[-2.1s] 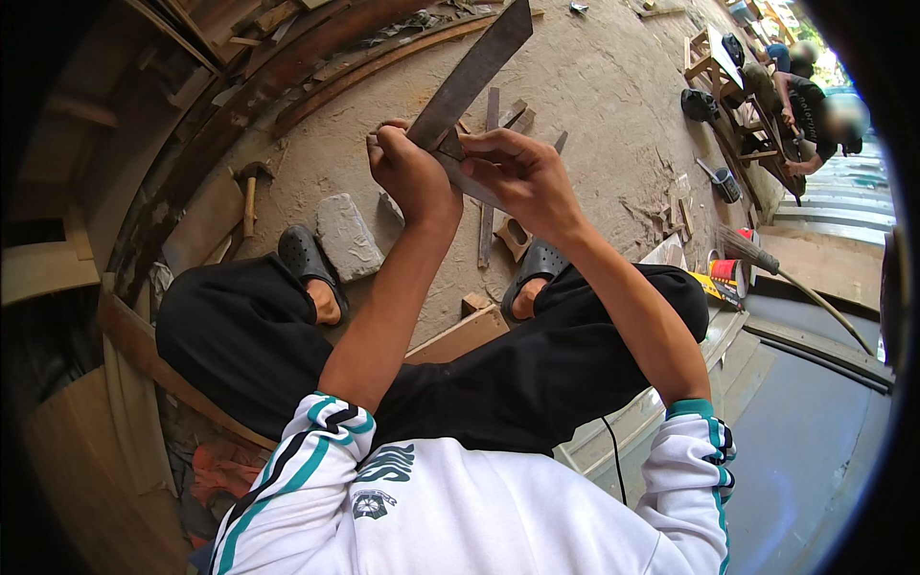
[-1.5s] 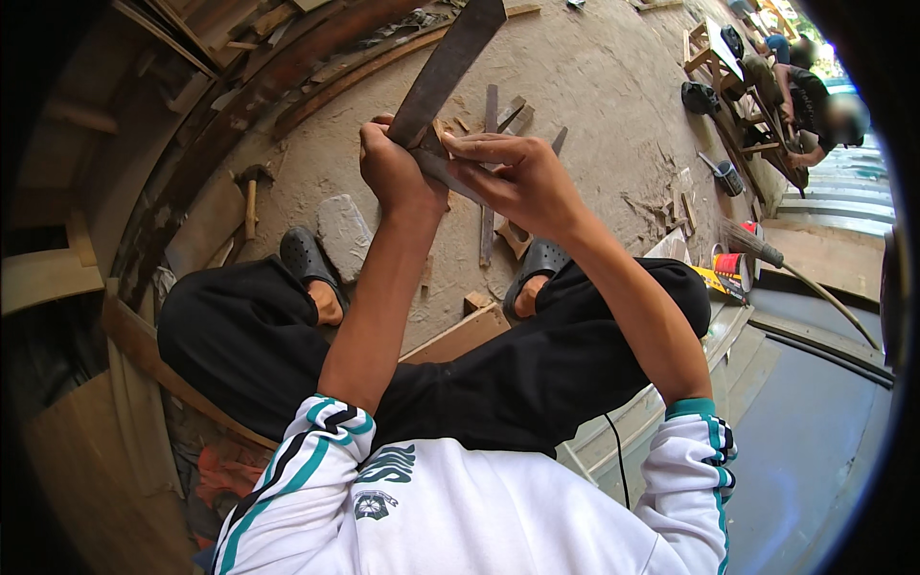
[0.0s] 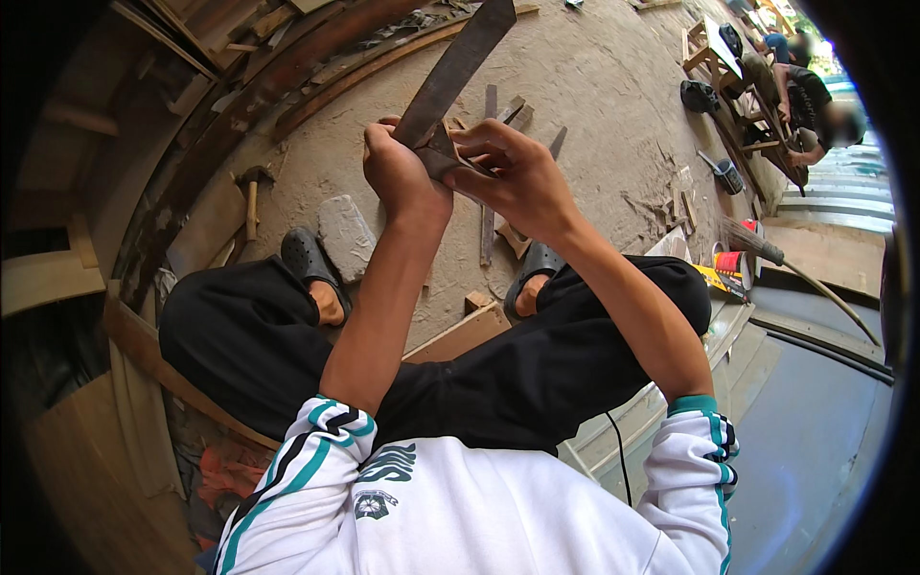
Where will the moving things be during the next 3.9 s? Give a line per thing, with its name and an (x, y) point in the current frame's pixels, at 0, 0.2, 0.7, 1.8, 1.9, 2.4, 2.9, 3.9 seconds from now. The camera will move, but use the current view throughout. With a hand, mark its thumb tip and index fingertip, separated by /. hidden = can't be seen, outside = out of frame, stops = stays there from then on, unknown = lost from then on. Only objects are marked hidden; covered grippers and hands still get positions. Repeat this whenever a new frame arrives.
dark wooden strip with pointed mitred ends: (454, 72) (457, 71) (466, 71) (440, 78) (425, 83) (429, 106) (454, 108) (422, 72)
shorter dark mitred wooden strip: (457, 175) (460, 175) (469, 184) (452, 182) (448, 184) (459, 204) (460, 211) (437, 177)
small wooden corner block: (441, 141) (443, 139) (446, 139) (433, 145) (427, 145) (427, 160) (435, 160) (408, 140)
left hand: (382, 125)/(401, 117) (386, 122)/(405, 114) (385, 123)/(404, 115) (383, 136)/(398, 126) (383, 141)/(404, 128) (380, 152)/(398, 142) (388, 141)/(395, 135) (363, 124)/(379, 118)
right hand: (449, 176)/(458, 146) (453, 171)/(460, 146) (460, 157)/(463, 149) (450, 164)/(450, 151) (444, 167)/(443, 155) (454, 166)/(437, 164) (443, 173)/(445, 171) (431, 188)/(427, 147)

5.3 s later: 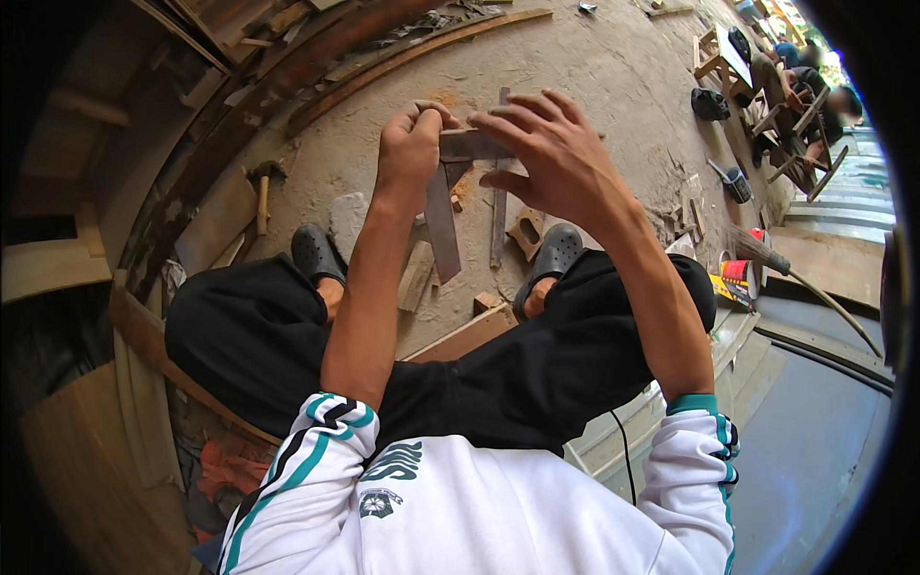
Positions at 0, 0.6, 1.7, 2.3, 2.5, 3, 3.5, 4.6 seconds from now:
dark wooden strip with pointed mitred ends: (486, 144) (524, 168) (524, 185) (516, 188) (513, 182) (511, 179) (513, 197) (524, 222)
left hand: (433, 116)/(449, 116) (449, 131)/(465, 133) (431, 105)/(461, 131) (415, 103)/(444, 140) (385, 110)/(437, 141) (388, 103)/(444, 138) (386, 116)/(444, 155) (424, 107)/(477, 132)
right hand: (484, 172)/(473, 118) (472, 198)/(466, 153) (467, 197)/(472, 163) (463, 197)/(462, 156) (461, 195)/(457, 153) (464, 178)/(459, 150) (464, 190)/(460, 169) (465, 211)/(471, 197)

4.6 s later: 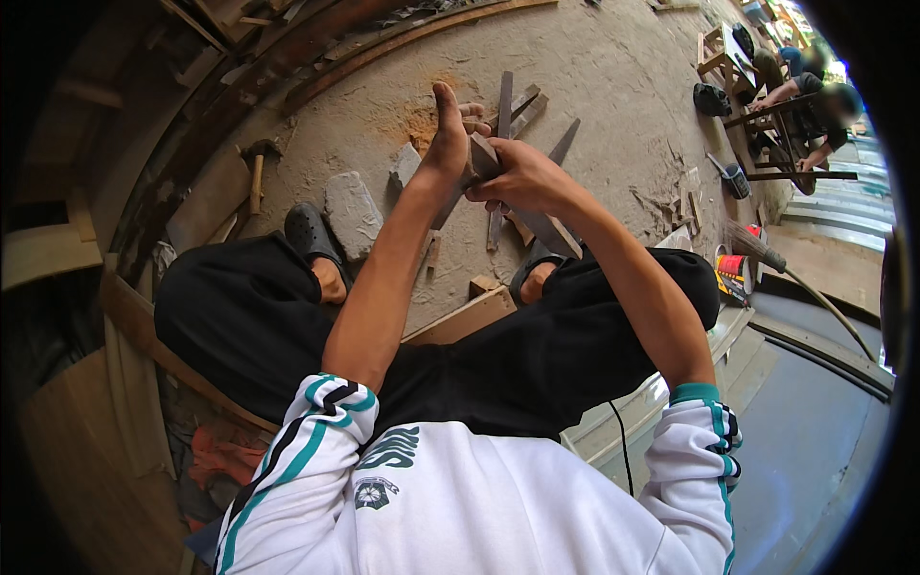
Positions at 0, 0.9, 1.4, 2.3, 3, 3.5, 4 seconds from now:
dark wooden strip with pointed mitred ends: (529, 206) (546, 178) (529, 195) (464, 225) (360, 214) (373, 205) (371, 221)
shorter dark mitred wooden strip: (453, 194) (487, 133) (429, 164) (360, 209) (342, 231) (331, 227) (327, 226)
left hand: (433, 84)/(483, 113) (488, 150)/(485, 129) (443, 177)/(425, 163) (364, 218)/(355, 211) (359, 231)/(343, 212) (354, 218)/(354, 199) (353, 225)/(354, 204)
right hand: (470, 192)/(476, 178) (495, 135)/(498, 143) (488, 157)/(494, 170) (451, 192)/(446, 204) (363, 200)/(355, 206) (376, 193)/(367, 190) (376, 209)/(368, 202)

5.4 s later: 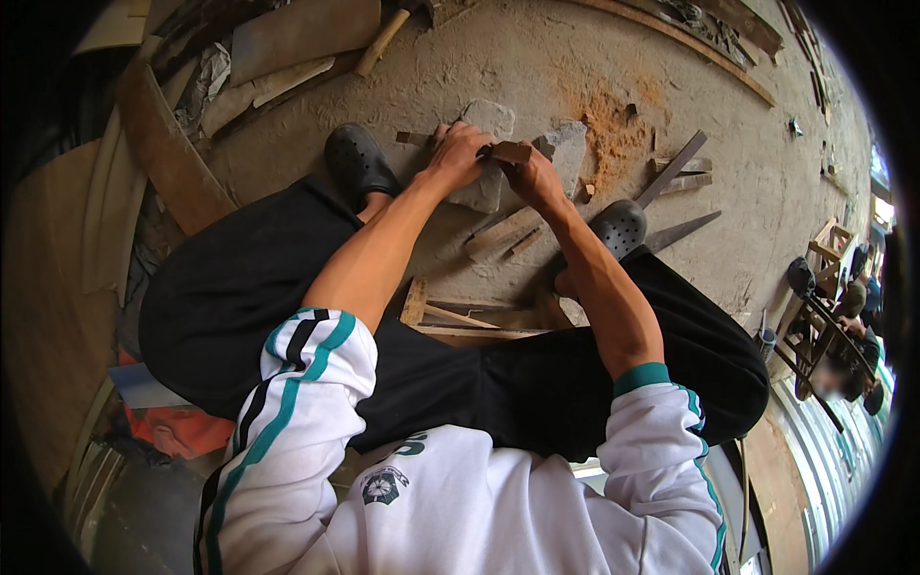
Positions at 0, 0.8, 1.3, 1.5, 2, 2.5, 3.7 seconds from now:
dark wooden strip with pointed mitred ends: (509, 152) (500, 149) (474, 153) (469, 152) (472, 149) (575, 196) (530, 245)
shorter dark mitred wooden strip: (440, 142) (440, 140) (438, 139) (438, 139) (439, 138) (450, 132) (469, 156)
long thin dark flat strip: (661, 181) (661, 181) (661, 181) (661, 181) (661, 181) (661, 181) (634, 193)
left hand: (484, 157)/(495, 144) (484, 161)/(492, 147) (475, 154)/(489, 144) (472, 155)/(487, 147) (478, 156)/(486, 146) (490, 152)/(490, 141) (537, 169)/(544, 153)
right hand: (503, 161)/(499, 151) (504, 161)/(507, 154) (502, 157)/(503, 152) (500, 160)/(501, 155) (492, 165)/(497, 145) (554, 234)/(561, 242) (563, 279)/(564, 274)

